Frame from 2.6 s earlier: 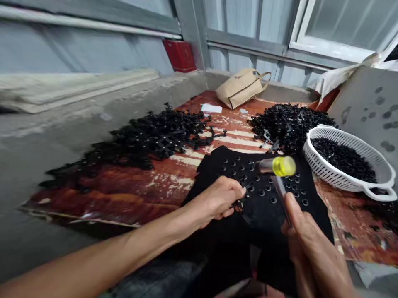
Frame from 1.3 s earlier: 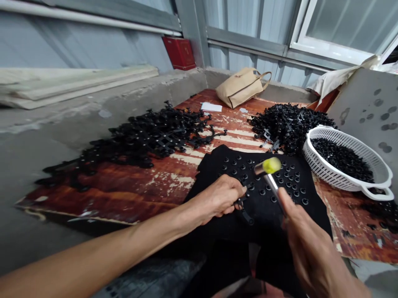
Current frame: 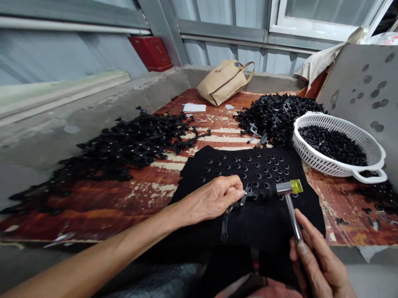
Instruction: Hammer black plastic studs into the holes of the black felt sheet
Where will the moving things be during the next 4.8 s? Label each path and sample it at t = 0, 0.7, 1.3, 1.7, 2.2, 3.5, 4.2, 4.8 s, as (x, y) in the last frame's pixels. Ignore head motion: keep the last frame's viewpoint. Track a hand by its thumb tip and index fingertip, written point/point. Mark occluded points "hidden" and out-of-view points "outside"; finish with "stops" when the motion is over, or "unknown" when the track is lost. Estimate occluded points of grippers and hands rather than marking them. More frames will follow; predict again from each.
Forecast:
small mallet with yellow tip: (290, 209) (281, 192) (264, 183) (261, 188) (288, 197) (296, 196) (301, 196) (292, 194)
black plastic cross-shaped piece: (239, 200) (238, 201) (236, 203) (237, 204) (224, 199) (244, 202) (246, 204) (248, 204)
left hand: (246, 193)/(237, 200) (250, 194)/(237, 202) (247, 195)/(235, 205) (246, 195)/(235, 205) (217, 212)/(234, 195) (256, 196)/(255, 206) stops
right hand: (304, 246)/(296, 214) (295, 239)/(294, 201) (291, 232)/(270, 192) (288, 231)/(270, 191) (295, 231)/(292, 203) (303, 221)/(297, 199) (308, 241)/(308, 203) (308, 242)/(297, 199)

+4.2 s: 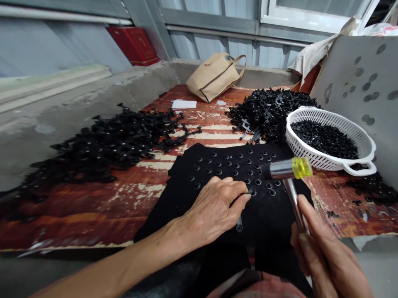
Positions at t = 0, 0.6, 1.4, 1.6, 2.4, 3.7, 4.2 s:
small mallet with yellow tip: (291, 191) (282, 190) (287, 195) (288, 194) (286, 195) (276, 191) (274, 175)
black plastic cross-shaped piece: (237, 201) (240, 202) (238, 204) (224, 195) (226, 188) stops
left hand: (246, 195)/(244, 203) (247, 196)/(244, 203) (232, 213)/(241, 215) (233, 191)/(237, 196) (236, 183)/(236, 189) stops
right hand: (298, 236)/(296, 199) (298, 237)/(287, 195) (295, 231)/(292, 199) (295, 229)/(295, 199) (294, 230)/(293, 201) (291, 234)/(286, 201) (291, 219)/(278, 179)

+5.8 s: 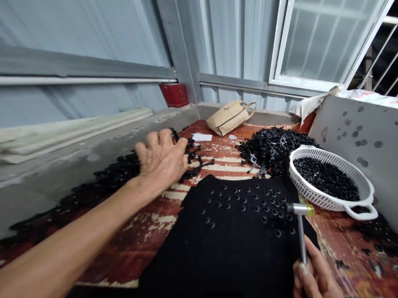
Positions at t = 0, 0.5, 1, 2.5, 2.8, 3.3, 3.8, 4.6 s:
small mallet with yellow tip: hidden hidden (323, 233) (334, 250) (331, 253) (326, 253) (323, 253) (308, 240)
black plastic cross-shaped piece: hidden hidden (257, 236) (271, 238) stops

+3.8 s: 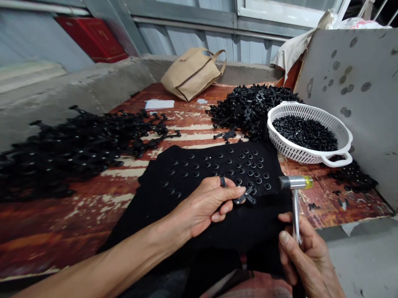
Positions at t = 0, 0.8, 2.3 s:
small mallet with yellow tip: (295, 203) (280, 194) (290, 200)
black plastic cross-shaped piece: (242, 197) (241, 197) (223, 176)
left hand: (248, 190)/(234, 191) (245, 189)/(233, 188) (232, 180)/(214, 173)
right hand: (281, 227)/(277, 219) (295, 239)/(294, 204) (296, 236)/(295, 206)

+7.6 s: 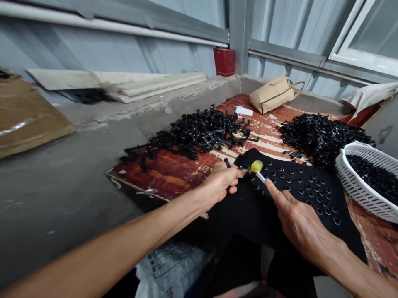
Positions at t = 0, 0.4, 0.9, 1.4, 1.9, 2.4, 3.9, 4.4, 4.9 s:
small mallet with yellow tip: (261, 177) (300, 191) (300, 206) (299, 205) (292, 203) (286, 180) (275, 184) (281, 183) (276, 181)
black plastic cross-shaped piece: (240, 172) (231, 186) (246, 199) (245, 201) (245, 199) (244, 199) (239, 195) stops
left hand: (249, 175)/(238, 170) (241, 172)/(237, 181) (253, 185)/(246, 196) (251, 184)/(243, 197) (251, 185)/(242, 196) (249, 186)/(243, 197) (249, 185)/(241, 193) stops
right hand: (285, 206)/(268, 178) (309, 230)/(306, 197) (311, 240)/(305, 212) (309, 241)/(304, 211) (306, 237)/(298, 205) (296, 222)/(283, 187) (297, 227)/(284, 189) (297, 224)/(288, 188) (297, 220)/(281, 186)

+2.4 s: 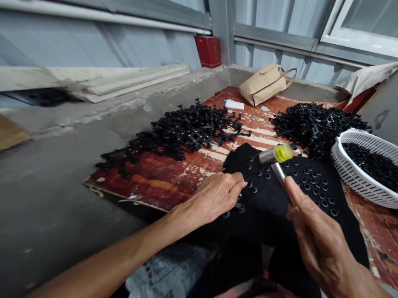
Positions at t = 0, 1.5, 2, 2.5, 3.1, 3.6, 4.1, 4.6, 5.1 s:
small mallet with yellow tip: (280, 174) (268, 180) (274, 178) (269, 176) (278, 193) (280, 193) (309, 194) (303, 197) (302, 197)
black plastic cross-shaped piece: (237, 197) (231, 193) (231, 195) (232, 196) (242, 200) (253, 205) (241, 202) stops
left hand: (242, 183)/(236, 195) (241, 181)/(234, 191) (240, 181)/(233, 191) (241, 182)/(236, 191) (262, 236)/(257, 248) (253, 207)/(249, 197) (242, 200)/(243, 199) stops
right hand: (291, 218)/(276, 182) (293, 223)/(277, 185) (293, 220)/(281, 183) (293, 215)/(274, 181) (277, 219)/(275, 219) (271, 222)/(271, 215) (300, 221)/(295, 215) (299, 224)/(295, 220) (298, 225)/(294, 217)

